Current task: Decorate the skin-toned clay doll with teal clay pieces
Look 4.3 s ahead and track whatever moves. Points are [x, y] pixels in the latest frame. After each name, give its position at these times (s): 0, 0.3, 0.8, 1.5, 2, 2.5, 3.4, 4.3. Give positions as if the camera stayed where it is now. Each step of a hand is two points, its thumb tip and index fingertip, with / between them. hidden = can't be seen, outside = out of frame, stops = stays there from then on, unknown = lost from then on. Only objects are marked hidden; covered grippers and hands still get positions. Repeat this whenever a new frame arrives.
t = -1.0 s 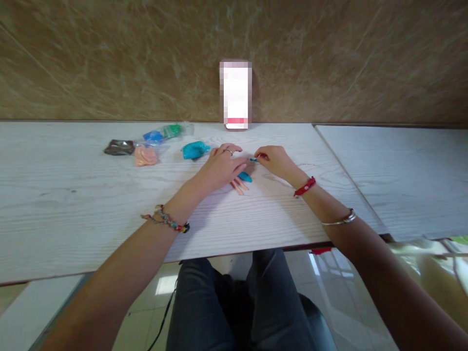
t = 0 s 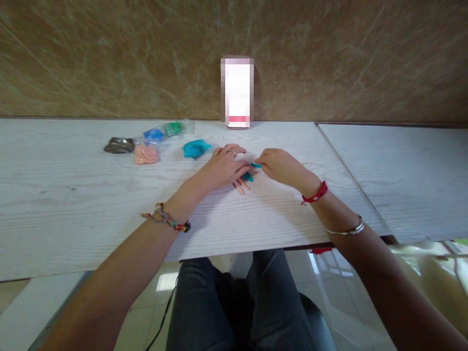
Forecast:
right hand: [263, 164]/[255, 166] [262, 166]/[255, 168] [264, 168]/[256, 171] [267, 169]/[258, 171] [267, 168]/[261, 172] [266, 168]/[263, 170] [273, 172]/[261, 171] [272, 173]/[258, 174]

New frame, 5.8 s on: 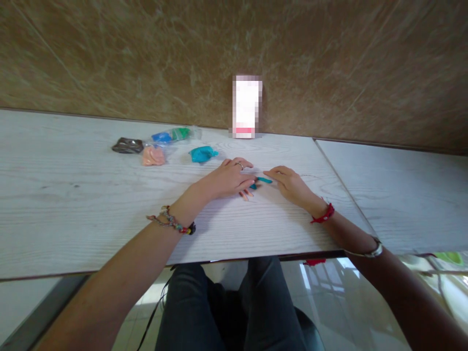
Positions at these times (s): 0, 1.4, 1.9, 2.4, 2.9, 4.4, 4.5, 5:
left hand: [253, 182]/[256, 181] [254, 183]/[258, 179] [253, 183]/[256, 179] [256, 185]/[259, 182] [255, 185]/[259, 181] [264, 190]/[267, 183] stops
right hand: [277, 181]/[260, 177] [274, 181]/[258, 181] [275, 182]/[259, 181] [274, 182]/[262, 187] [277, 183]/[265, 187] [280, 184]/[269, 188] stops

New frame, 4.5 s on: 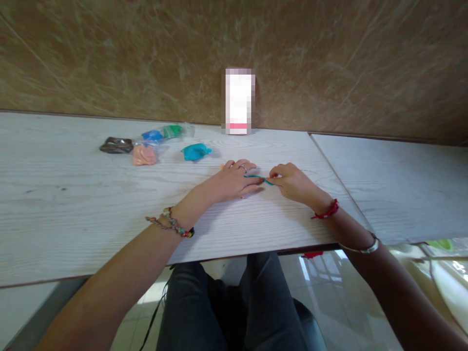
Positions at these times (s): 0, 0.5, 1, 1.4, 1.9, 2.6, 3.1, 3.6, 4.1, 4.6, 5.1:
left hand: [260, 187]/[262, 180] [260, 187]/[262, 181] [260, 187]/[262, 181] [259, 186]/[261, 179] [259, 186]/[261, 180] [256, 186]/[260, 177] [241, 169]/[244, 164] [241, 170]/[244, 166] [240, 170]/[244, 166] [258, 185]/[262, 181] [258, 185]/[262, 181]
right hand: [276, 179]/[266, 184] [276, 181]/[267, 186] [277, 181]/[267, 187] [277, 180]/[265, 184] [281, 181]/[270, 187] [281, 183]/[268, 188] [277, 182]/[263, 184] [277, 180]/[264, 182] [279, 180]/[267, 183] [281, 180]/[266, 182] [285, 183]/[269, 188]

